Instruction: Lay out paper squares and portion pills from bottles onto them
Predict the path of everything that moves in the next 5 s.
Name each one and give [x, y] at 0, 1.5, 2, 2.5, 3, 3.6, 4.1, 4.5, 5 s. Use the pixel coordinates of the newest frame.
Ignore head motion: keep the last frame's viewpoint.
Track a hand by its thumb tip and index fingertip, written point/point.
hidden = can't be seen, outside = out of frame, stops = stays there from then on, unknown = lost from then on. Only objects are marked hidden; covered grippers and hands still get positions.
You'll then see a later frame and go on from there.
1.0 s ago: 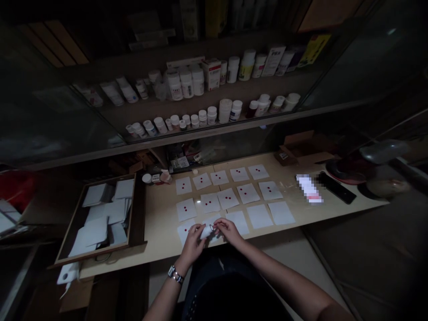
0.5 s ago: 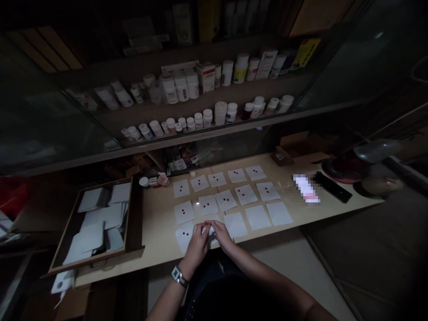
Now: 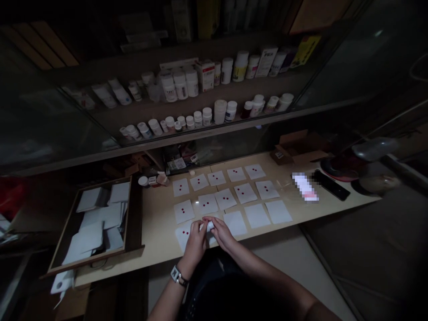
small white pill bottle: [209, 228] [205, 229] [206, 229] [208, 231] [204, 231] [202, 231] [209, 230] [220, 232] [234, 237]
left hand: [203, 237]/[211, 221] [200, 234]/[203, 223] [201, 235]/[207, 223] [204, 237]/[208, 226] [200, 236]/[203, 225] [198, 236]/[201, 225] [204, 235]/[209, 225] [218, 238]/[220, 226] [233, 242]/[233, 230]
right hand: [212, 219]/[206, 220] [213, 229]/[209, 225] [212, 232]/[206, 231] [213, 231]/[210, 234] [212, 228]/[211, 229] [216, 243]/[213, 236] [220, 229]/[215, 224] [228, 233]/[224, 232] [239, 239]/[241, 241]

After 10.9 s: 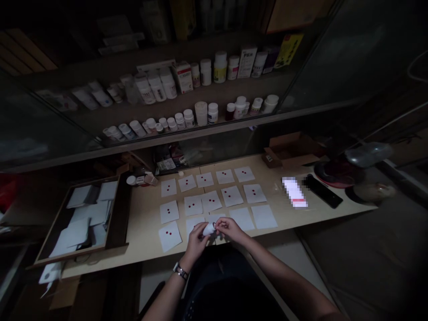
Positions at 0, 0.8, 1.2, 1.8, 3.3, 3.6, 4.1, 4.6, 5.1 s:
small white pill bottle: [209, 229] [209, 229] [209, 228] [208, 229] [209, 229] [209, 229] [203, 226] [202, 225] [230, 223]
left hand: [209, 235]/[210, 225] [205, 235]/[211, 225] [205, 234]/[210, 224] [207, 234]/[209, 224] [208, 235]/[210, 224] [209, 234]/[211, 224] [203, 231]/[203, 222] [201, 230]/[202, 220] [227, 229]/[231, 219]
right hand: [215, 228]/[216, 229] [212, 236]/[211, 238] [211, 233]/[209, 234] [211, 232]/[212, 234] [215, 228]/[215, 233] [215, 228]/[215, 230] [217, 224]/[214, 225] [219, 220]/[215, 218] [237, 229]/[232, 227]

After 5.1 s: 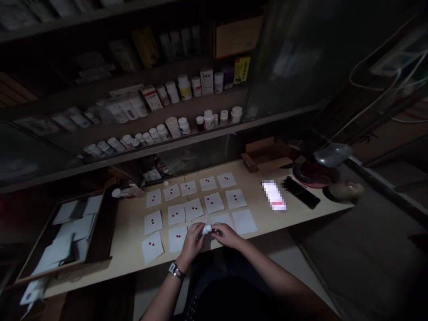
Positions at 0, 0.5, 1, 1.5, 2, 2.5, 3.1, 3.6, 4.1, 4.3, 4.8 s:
small white pill bottle: [206, 229] [223, 229] [225, 227] [224, 230] [217, 229] [216, 229] [214, 229] [211, 229] [211, 227] [212, 227] [216, 229]
left hand: [203, 236]/[207, 226] [219, 236]/[221, 225] [217, 240]/[226, 225] [215, 239]/[224, 225] [213, 235]/[216, 225] [213, 234]/[216, 225] [212, 234]/[214, 225] [208, 234]/[210, 225] [208, 233]/[209, 224] [209, 233]/[211, 223] [214, 234]/[215, 225]
right hand: [213, 235]/[209, 234] [230, 218]/[225, 220] [226, 212]/[217, 221] [223, 213]/[215, 220] [225, 227]/[222, 225] [222, 230]/[219, 229] [223, 224]/[221, 225] [221, 226]/[219, 226] [222, 225]/[218, 223] [221, 228]/[216, 225] [221, 230]/[218, 230]

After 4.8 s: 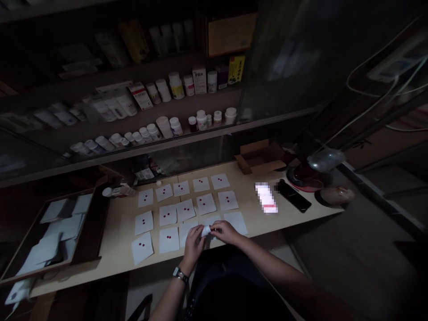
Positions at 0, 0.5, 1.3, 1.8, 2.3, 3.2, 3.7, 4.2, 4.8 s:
small white pill bottle: [205, 231] [205, 231] [201, 231] [197, 229] [194, 230] [199, 230] [200, 229] stops
left hand: [203, 236]/[205, 227] [204, 236]/[205, 228] [199, 235]/[199, 227] [195, 234]/[196, 225] [194, 234]/[195, 225] [201, 236]/[202, 227] stops
right hand: [211, 233]/[208, 232] [210, 230]/[209, 231] [215, 226]/[212, 226] [206, 222]/[204, 223] [202, 231]/[198, 231] [205, 233]/[205, 233] [214, 219]/[215, 221] [231, 222]/[228, 222] [231, 220]/[228, 217]

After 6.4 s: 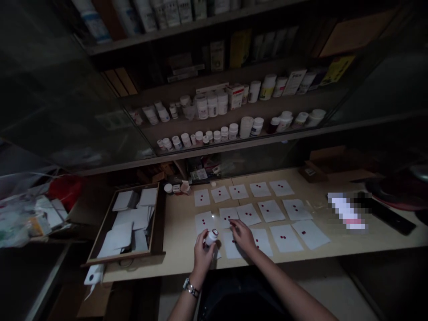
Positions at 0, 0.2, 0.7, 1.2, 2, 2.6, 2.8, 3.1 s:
small white pill bottle: [211, 237] [205, 226] [203, 212] [210, 214] [214, 215] [213, 217] stops
white bottle cap: [213, 185] [213, 185] [212, 183] [211, 207] [217, 209] [214, 210] stops
left hand: [213, 242]/[209, 231] [207, 231]/[206, 222] [206, 213]/[203, 208] [215, 220]/[213, 212] [218, 220]/[214, 212] [216, 221]/[211, 214] stops
right hand: [234, 226]/[228, 220] [222, 202]/[219, 196] [214, 186]/[214, 183] [211, 211]/[210, 205] [214, 213]/[220, 208] [218, 213]/[216, 201] [217, 216]/[213, 204] [213, 218]/[208, 206]

